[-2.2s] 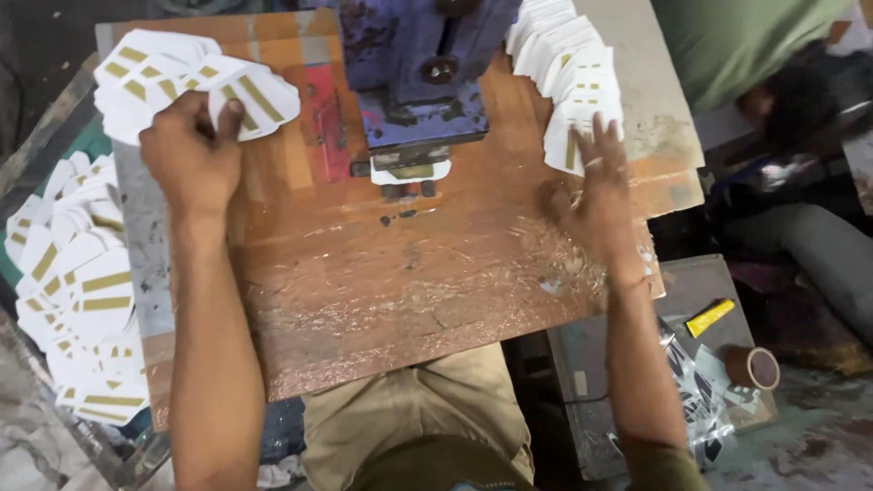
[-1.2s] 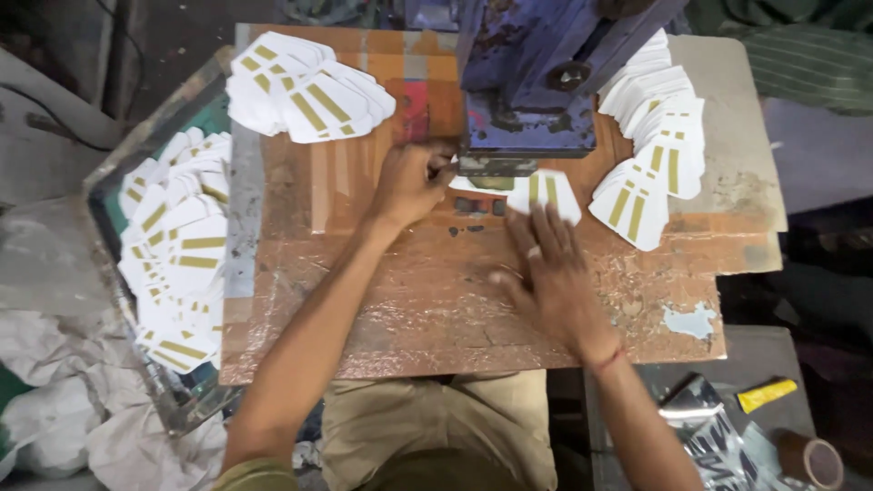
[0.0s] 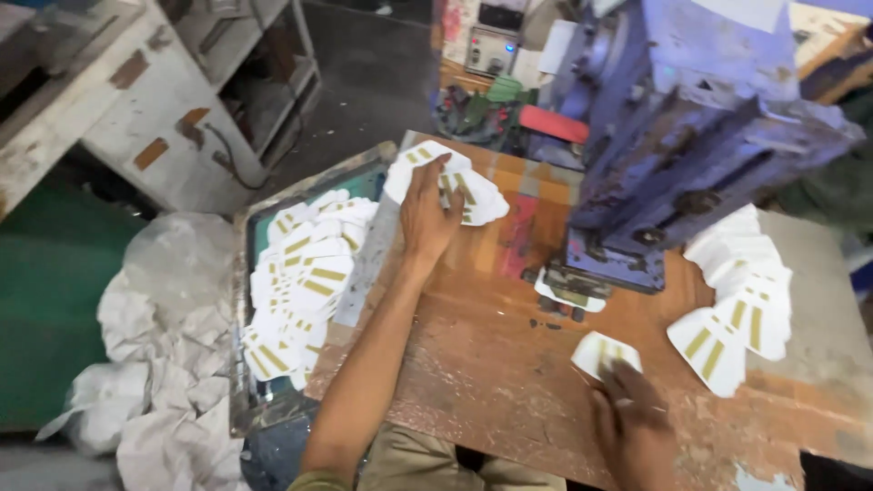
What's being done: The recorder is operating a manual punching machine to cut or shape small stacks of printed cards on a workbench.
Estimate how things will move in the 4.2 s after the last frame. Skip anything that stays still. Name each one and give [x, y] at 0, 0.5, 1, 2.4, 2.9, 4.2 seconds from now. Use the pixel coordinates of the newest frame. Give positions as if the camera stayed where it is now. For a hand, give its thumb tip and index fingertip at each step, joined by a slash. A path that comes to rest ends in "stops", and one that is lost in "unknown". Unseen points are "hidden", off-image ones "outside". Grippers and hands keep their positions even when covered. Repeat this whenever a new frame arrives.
white card with gold stripes: [464, 191] [443, 168] hidden hidden hidden hidden
white card with gold stripes: [569, 291] [569, 291] [516, 195] [452, 178] hidden hidden
white card with gold stripes: [604, 357] [600, 337] [580, 291] [560, 282] [471, 204] [463, 197]
white card with gold stripes: [708, 352] [708, 352] [708, 352] [611, 321] [576, 295] [576, 289]
white card with gold stripes: hidden hidden hidden [707, 344] [707, 344] [585, 349]
left hand: [462, 192]/[451, 156] [529, 252]/[532, 239] [471, 189]/[476, 177] [525, 259]/[531, 244] [451, 197]/[439, 168] [543, 272]/[547, 261]
right hand: [603, 407]/[612, 394] [543, 410]/[571, 353] [523, 348]/[543, 300] [542, 390]/[573, 331] [528, 362]/[545, 313] [562, 397]/[575, 370]

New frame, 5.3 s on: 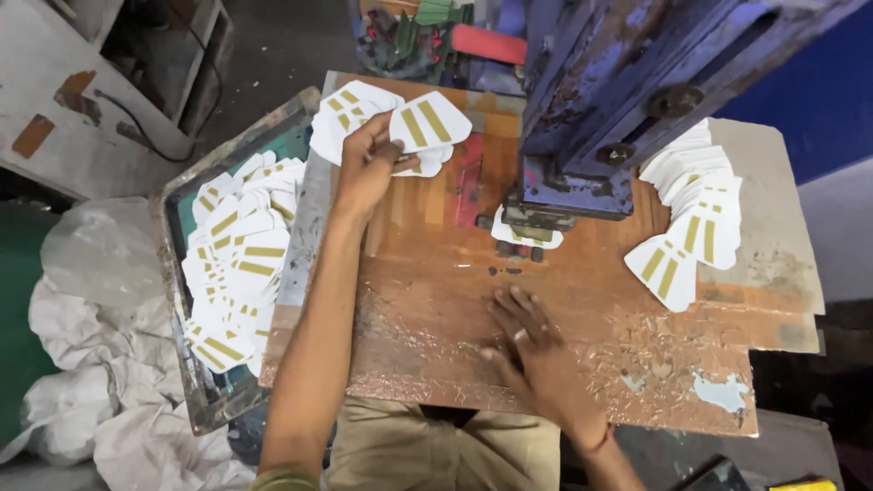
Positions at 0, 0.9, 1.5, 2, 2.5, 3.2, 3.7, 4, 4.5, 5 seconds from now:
white card with gold stripes: [430, 123] [414, 112] [400, 130] [393, 123] hidden hidden hidden hidden hidden hidden
white card with gold stripes: [527, 232] [527, 232] [527, 232] [527, 232] [434, 155] [426, 146] [409, 132] [398, 146] stops
white card with gold stripes: [662, 271] [662, 271] [559, 302] [577, 285] [585, 229] [587, 233] [533, 225] [524, 234] stops
left hand: [396, 138]/[404, 107] [387, 138]/[393, 101] [377, 130]/[375, 88] [501, 215]/[507, 205] [416, 151]/[408, 137] [419, 141]/[412, 141] [393, 131]/[386, 113] [385, 135]/[325, 96] [390, 149]/[328, 99] [351, 123]/[309, 100]
right hand: [485, 348]/[493, 297] [602, 305]/[623, 272] [557, 333]/[561, 311] [528, 367]/[550, 308] [526, 291]/[545, 240] [522, 297]/[549, 241] [478, 292]/[494, 243] [476, 382]/[465, 342] [525, 379]/[509, 363] [498, 378]/[495, 375]

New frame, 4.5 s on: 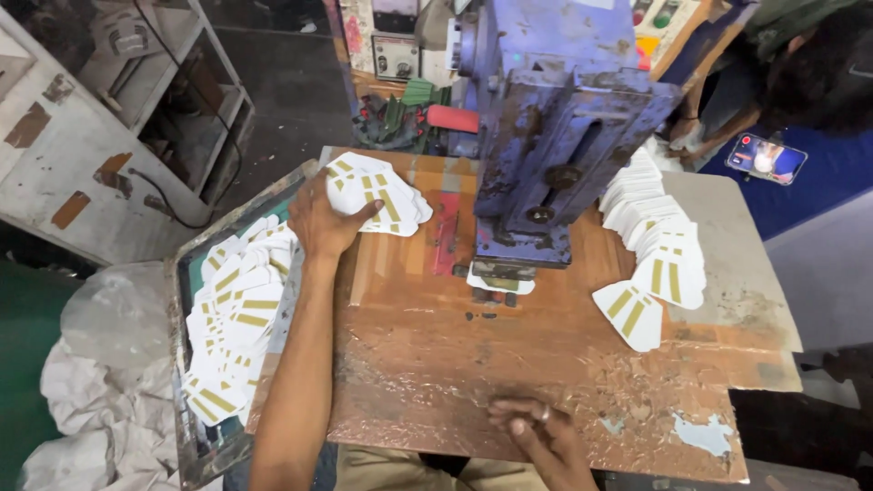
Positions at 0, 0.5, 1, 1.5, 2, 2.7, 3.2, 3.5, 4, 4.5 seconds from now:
white card with gold stripes: [501, 281] [501, 281] [501, 281] [501, 281] [501, 281] [501, 281] [501, 281] [493, 273] [403, 205] [396, 199]
white card with gold stripes: [629, 315] [629, 315] [629, 315] [629, 315] [629, 315] [624, 305] [539, 341] [551, 302] [505, 284] [505, 284]
left hand: [380, 209]/[326, 168] [345, 187]/[309, 170] [318, 183]/[291, 173] [316, 181]/[290, 169] [337, 184]/[309, 166] [390, 217]/[389, 190] [459, 253]/[464, 224] [462, 252]/[466, 234] [373, 202]/[375, 191] [368, 201]/[369, 186]
right hand: [510, 427]/[495, 411] [483, 426]/[481, 424] [479, 432]/[488, 439] [487, 414]/[496, 422] [523, 401]/[524, 402] [622, 327]/[638, 313] [522, 383]/[532, 353] [492, 379]/[517, 317] [469, 363]/[484, 319] [636, 338]/[636, 332]

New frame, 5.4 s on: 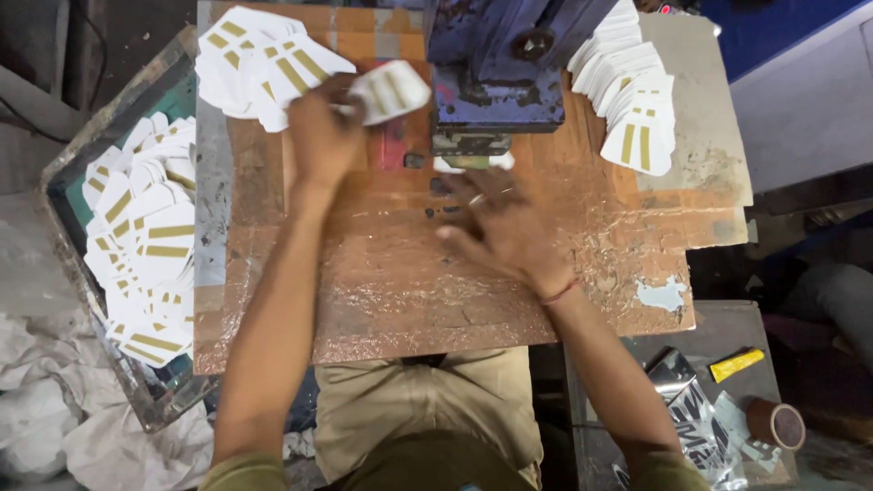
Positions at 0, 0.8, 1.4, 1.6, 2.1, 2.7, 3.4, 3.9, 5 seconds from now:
white card with gold stripes: [389, 91] [294, 75] [283, 87] [283, 87] hidden hidden hidden hidden hidden
white card with gold stripes: [473, 161] [455, 166] [455, 166] [459, 162] [339, 63] [336, 51] [289, 58] [285, 67] hidden
white card with gold stripes: hidden hidden [561, 196] [489, 229] [459, 158] [453, 156] [452, 162] [452, 162] [288, 63]
white card with gold stripes: hidden hidden hidden [557, 190] [557, 190] [557, 190] [504, 217] [493, 229] [450, 161]
left hand: [359, 104]/[357, 99] [278, 86]/[259, 79] [409, 151]/[412, 110] [416, 161]/[423, 135] [298, 64]/[297, 51] [294, 65]/[293, 48] [256, 56]/[243, 27] [412, 145]/[408, 99] [258, 71]/[227, 29]
right hand: [443, 235]/[453, 177] [605, 181]/[617, 160] [556, 227]/[556, 215] [469, 293]/[480, 252] [421, 240]/[427, 178] [421, 246]/[425, 189] [535, 242]/[530, 227] [457, 318]/[470, 254] [598, 198]/[605, 183]

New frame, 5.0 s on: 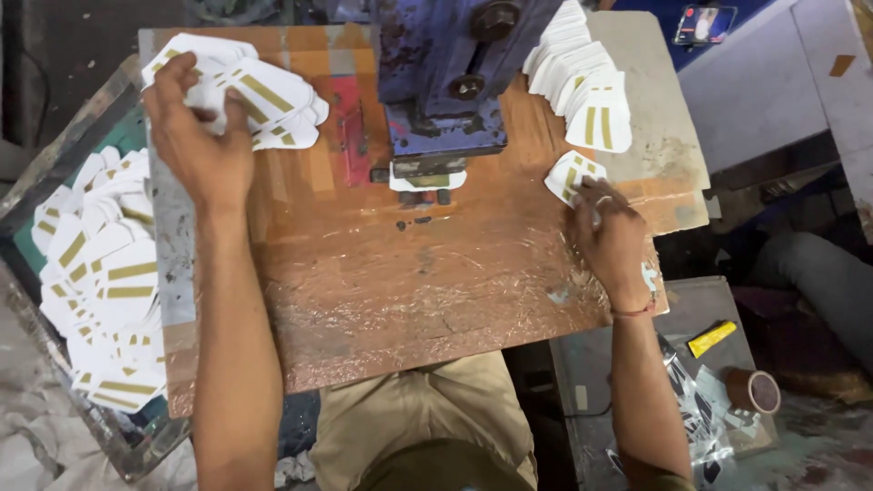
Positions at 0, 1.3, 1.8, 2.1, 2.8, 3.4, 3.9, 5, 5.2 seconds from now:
white card with gold stripes: [427, 179] [309, 82] [306, 71] [307, 74] [277, 91] [261, 101] hidden hidden hidden
white card with gold stripes: [574, 179] [429, 182] [430, 173] [429, 176] [431, 179] [431, 179] [316, 81] [272, 101] [272, 101]
white card with gold stripes: hidden [575, 196] [575, 196] [575, 196] [551, 200] [471, 244] [438, 176] [430, 186] [430, 186]
white card with gold stripes: hidden hidden hidden hidden [580, 188] [580, 188] [580, 188] [461, 242] [478, 236]
left hand: [230, 104]/[196, 65] [268, 93]/[263, 76] [266, 88]/[263, 70] [262, 89]/[258, 70] [232, 96]/[224, 70] [392, 170]/[389, 133] [271, 91]/[274, 70] [350, 152]/[345, 124] [393, 171]/[394, 155]
right hand: [572, 205]/[577, 190] [410, 276]/[412, 219] [392, 252]/[397, 195] [396, 263]/[398, 208] [559, 223]/[562, 214] [444, 332]/[452, 270] [405, 253]/[411, 203] [452, 303]/[458, 268] [451, 323]/[460, 262]

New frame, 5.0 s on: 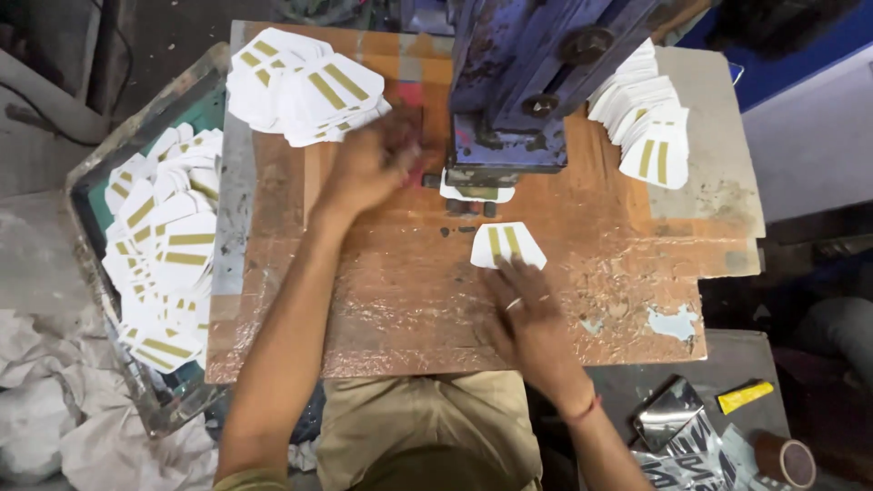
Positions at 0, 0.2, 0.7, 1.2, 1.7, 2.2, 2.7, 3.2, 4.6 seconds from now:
white card with gold stripes: [477, 188] [477, 188] [351, 71] [347, 87] [340, 81] [340, 81] hidden hidden hidden
white card with gold stripes: [507, 245] [525, 243] [481, 174] [480, 182] [480, 182] [432, 138] [371, 67] [358, 65] [328, 80]
white card with gold stripes: hidden hidden hidden hidden [615, 240] [523, 239] [484, 175] [476, 177] [476, 177]
fanned stack of striped cards: [647, 130] [647, 130] [647, 130] [648, 116] [638, 192] [627, 194] stops
left hand: [405, 141]/[405, 113] [444, 166]/[447, 150] [312, 81]/[309, 51] [320, 91]/[303, 50] [413, 139]/[416, 96] [414, 146]/[421, 136] [331, 72]/[333, 55] [312, 69]/[314, 50] [381, 309]/[366, 289]
right hand: [486, 305]/[497, 271] [482, 325]/[500, 265] [439, 249]/[450, 202] [633, 135]/[672, 97] [591, 257]/[617, 220] [488, 295]/[505, 254] [442, 251]/[452, 194] [454, 311]/[460, 266] [605, 61]/[648, 58]

